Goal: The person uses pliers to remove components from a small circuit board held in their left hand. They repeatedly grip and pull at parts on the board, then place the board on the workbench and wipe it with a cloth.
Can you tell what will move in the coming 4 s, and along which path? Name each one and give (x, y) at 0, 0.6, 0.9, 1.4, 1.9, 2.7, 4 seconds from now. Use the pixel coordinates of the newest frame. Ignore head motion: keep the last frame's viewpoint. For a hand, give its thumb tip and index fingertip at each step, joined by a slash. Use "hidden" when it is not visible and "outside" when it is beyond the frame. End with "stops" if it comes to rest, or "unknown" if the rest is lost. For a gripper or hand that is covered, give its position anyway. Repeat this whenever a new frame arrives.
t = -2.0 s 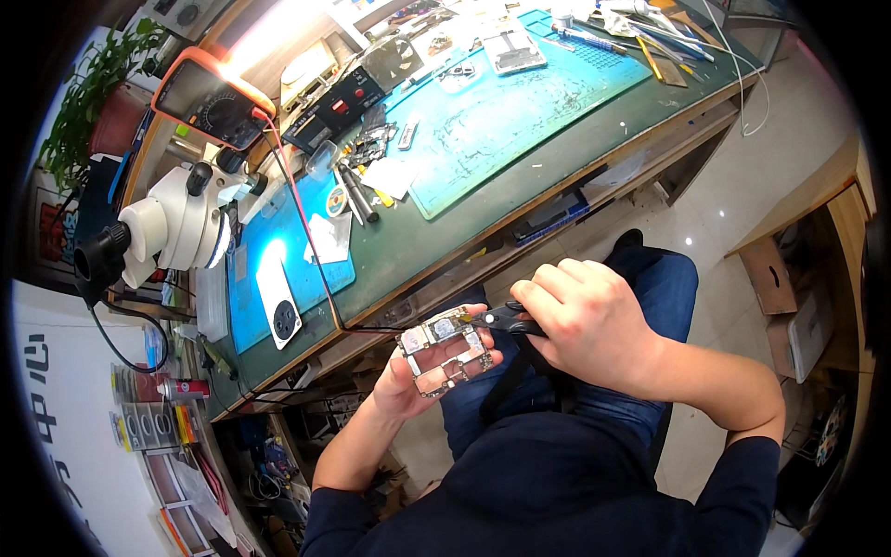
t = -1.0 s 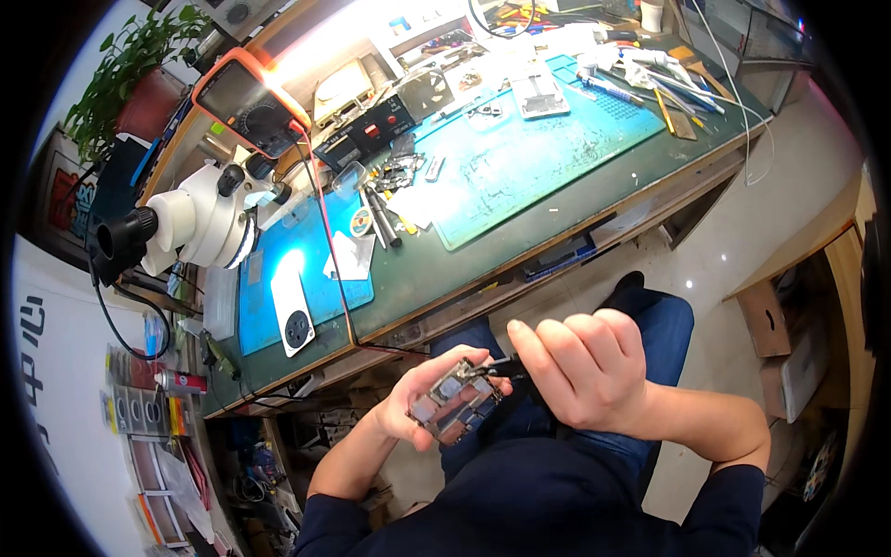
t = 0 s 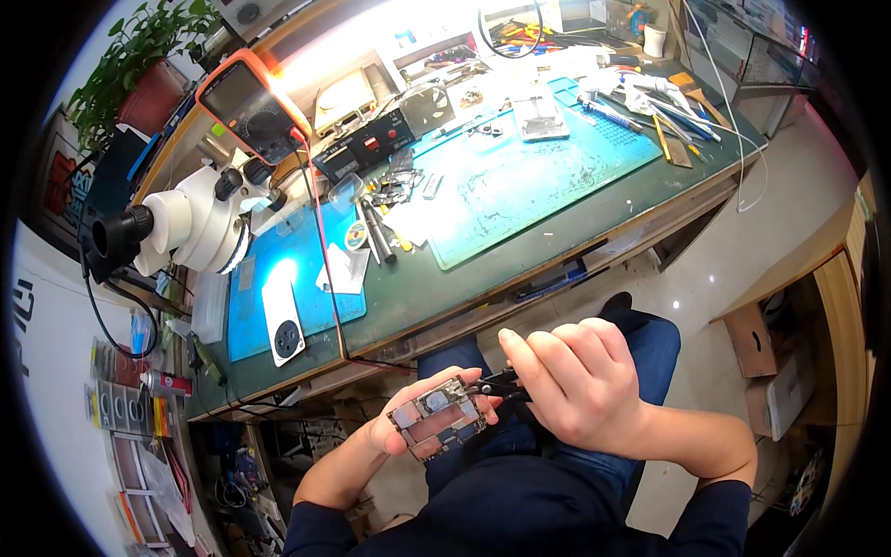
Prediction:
small phone circuit board: (439, 419) (440, 399) (439, 399) (435, 401) (433, 401) (434, 390) (434, 391)
black cutting pliers: (501, 384) (505, 373) (515, 379) (525, 379) (525, 379) (510, 372) (515, 374)
left hand: (380, 453)/(478, 368) (379, 414)/(481, 357) (377, 391)/(485, 368) (365, 367)/(493, 373) (358, 363)/(490, 372) (372, 372)/(482, 352) (363, 371)/(482, 357)
right hand: (535, 371)/(518, 334) (540, 365)/(539, 354) (541, 384)/(544, 368) (536, 395)/(536, 383) (528, 400)/(523, 388) (527, 385)/(524, 362) (530, 385)/(527, 366)

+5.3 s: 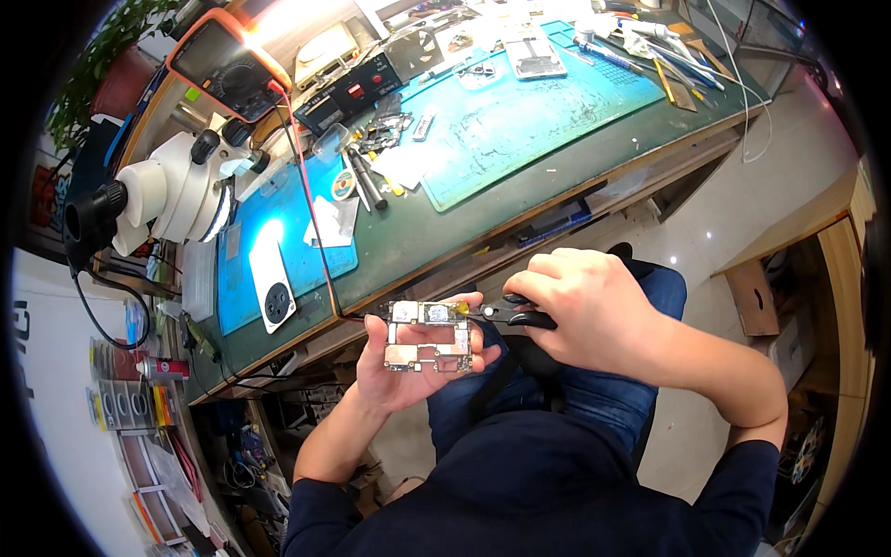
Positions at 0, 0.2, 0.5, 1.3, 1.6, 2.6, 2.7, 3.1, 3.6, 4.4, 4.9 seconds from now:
small phone circuit board: (429, 336) (428, 338) (426, 344) (435, 338) (441, 338) (438, 344) (443, 341) (443, 349) (444, 361) (444, 349) (445, 350)
black cutting pliers: (510, 313) (506, 313) (517, 321) (510, 314) (508, 312) (523, 318) (518, 314) (516, 320) (539, 330) (520, 324) (533, 324)
left hand: (343, 310)/(478, 295) (339, 317)/(474, 293) (342, 319)/(480, 304) (349, 315)/(476, 293) (372, 325)/(479, 293) (363, 321)/(488, 305) (374, 324)/(484, 299) (378, 341)/(485, 301) (372, 336)/(500, 323) (379, 331)/(489, 307) (378, 321)/(495, 312)
right hand: (533, 323)/(534, 301) (534, 317)/(540, 303) (533, 331)/(534, 311) (533, 324)/(537, 300) (537, 319)/(542, 300) (535, 330)/(535, 319) (536, 329)/(538, 307) (538, 332)/(540, 305) (545, 351)/(542, 346) (541, 337)/(539, 309) (538, 342)/(544, 332)

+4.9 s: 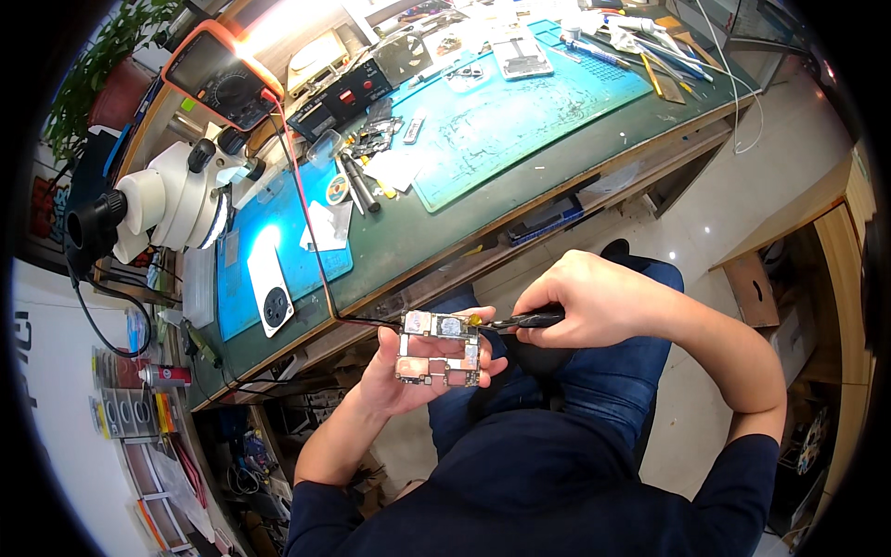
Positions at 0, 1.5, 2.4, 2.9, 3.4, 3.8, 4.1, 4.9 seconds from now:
small phone circuit board: (439, 348) (452, 334) (439, 288) (412, 293) (418, 294) (419, 294) (416, 290) (413, 288)
black cutting pliers: (526, 320) (498, 300) (505, 293) (477, 314) (466, 315) (465, 320) (467, 313) (456, 324)
left hand: (372, 321)/(489, 310) (431, 375)/(452, 273) (470, 345)/(392, 251) (433, 320)/(398, 255) (447, 323)/(398, 255) (448, 323)/(399, 255) (440, 316)/(390, 255) (440, 306)/(387, 248)
right hand: (531, 338)/(537, 329) (517, 306)/(512, 270) (455, 335)/(474, 275) (472, 336)/(474, 287) (478, 324)/(484, 297) (479, 331)/(480, 300) (484, 328)/(498, 306) (470, 340)/(475, 301)

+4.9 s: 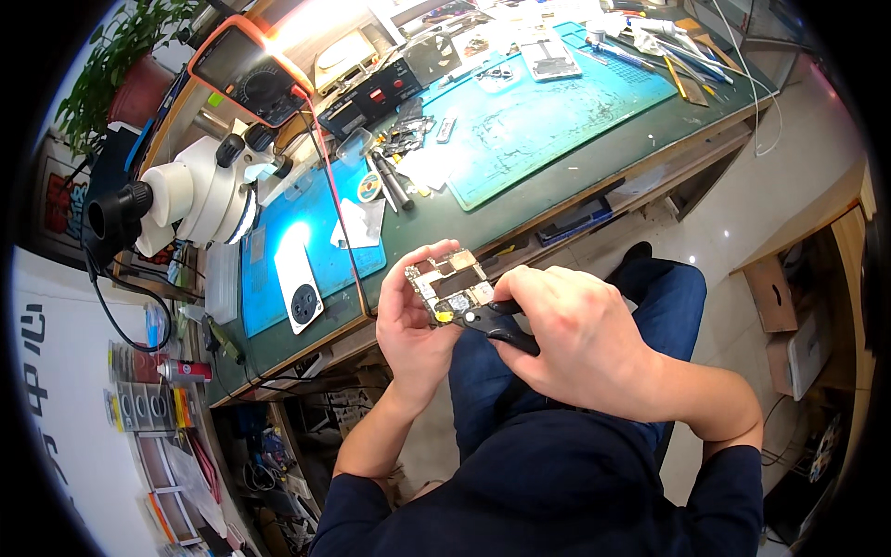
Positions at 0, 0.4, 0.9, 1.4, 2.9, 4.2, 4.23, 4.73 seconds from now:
small phone circuit board: (450, 285) (447, 282) (445, 285) (445, 284) (455, 265) (591, 297) (593, 295) (583, 244)
black cutting pliers: (494, 322) (493, 322) (490, 325) (487, 325) (573, 296) (651, 246) (653, 246) (642, 205)
left hand: (476, 304)/(425, 245) (474, 301)/(423, 243) (476, 304)/(419, 244) (478, 305)/(421, 242) (495, 291)/(431, 223) (552, 271)/(626, 280) (551, 272)/(623, 280) (527, 219)/(594, 234)
right hand: (507, 337)/(514, 299) (504, 342)/(510, 304) (491, 343)/(509, 308) (497, 340)/(503, 306) (552, 303)/(579, 285) (636, 266)/(624, 247) (636, 268)/(624, 249) (622, 242)/(614, 221)

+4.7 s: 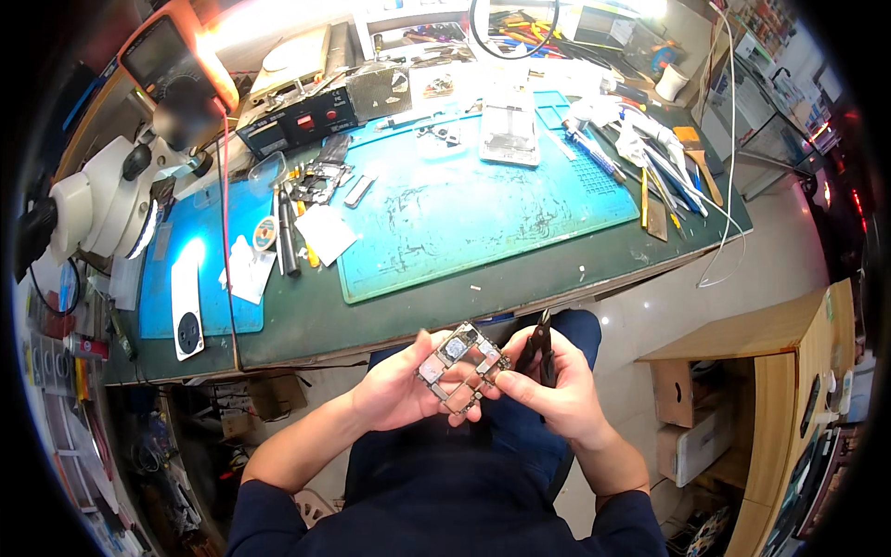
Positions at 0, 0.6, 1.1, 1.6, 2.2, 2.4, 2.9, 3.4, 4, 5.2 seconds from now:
small phone circuit board: (462, 368) (415, 361) (385, 255) (413, 276) (433, 294) (451, 297) (452, 310) (450, 314) (453, 318) (448, 325)
black cutting pliers: (540, 347) (518, 346) (579, 367) (590, 320) (518, 282) (531, 286) (519, 289) (514, 289) (514, 294) (513, 303)
left hand: (410, 330)/(481, 351) (369, 378)/(440, 308) (391, 253)/(404, 218) (388, 270)/(424, 240) (402, 306)/(441, 243) (427, 315)/(463, 246) (418, 333)/(465, 257) (417, 345)/(462, 263) (418, 355)/(467, 265) (413, 353)/(466, 270)
right hand: (504, 380)/(504, 353) (495, 364)/(486, 334) (563, 378)/(587, 362) (573, 331)/(596, 296) (509, 309)/(541, 251) (518, 311)/(554, 255) (507, 312)/(540, 253) (504, 314)/(535, 254) (502, 316)/(535, 262) (504, 319)/(538, 285)

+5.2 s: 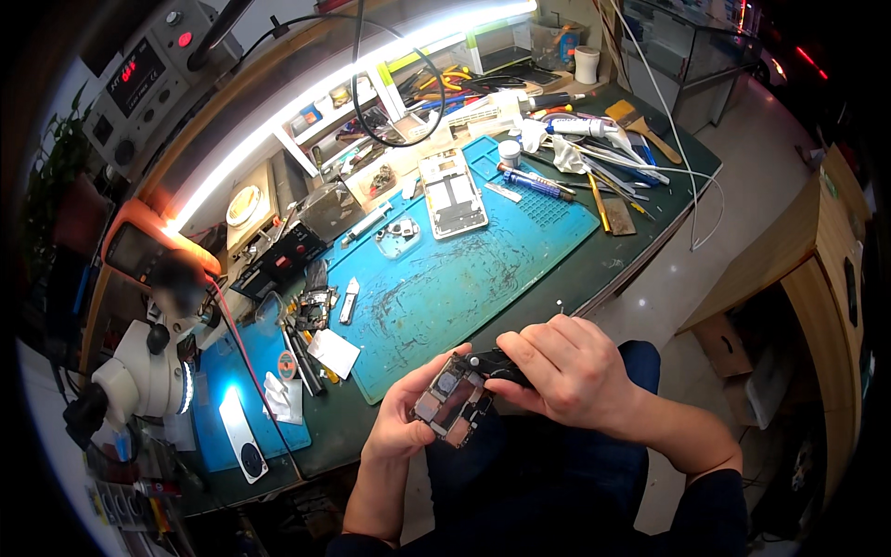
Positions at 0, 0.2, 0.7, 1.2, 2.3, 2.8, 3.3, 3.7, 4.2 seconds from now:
small phone circuit board: (452, 400) (455, 397) (450, 391) (452, 397) (419, 386) (401, 379) (391, 332) (396, 334) (410, 338)
black cutting pliers: (497, 365) (498, 362) (510, 346) (504, 360) (529, 323) (509, 303) (471, 284) (521, 260) (533, 262)
left hand: (424, 434)/(457, 345) (423, 430)/(460, 344) (419, 421)/(457, 335) (425, 433)/(458, 342) (406, 420)/(410, 334) (429, 419)/(373, 345) (423, 355)/(362, 301) (430, 358)/(352, 300) (432, 369)/(371, 298)
right hand: (495, 380)/(514, 342) (495, 378)/(516, 341) (502, 369)/(518, 328) (504, 377)/(513, 325) (510, 340)/(516, 300) (508, 326)/(511, 286) (462, 321)/(459, 271) (523, 277)/(527, 234) (584, 185)/(581, 148)

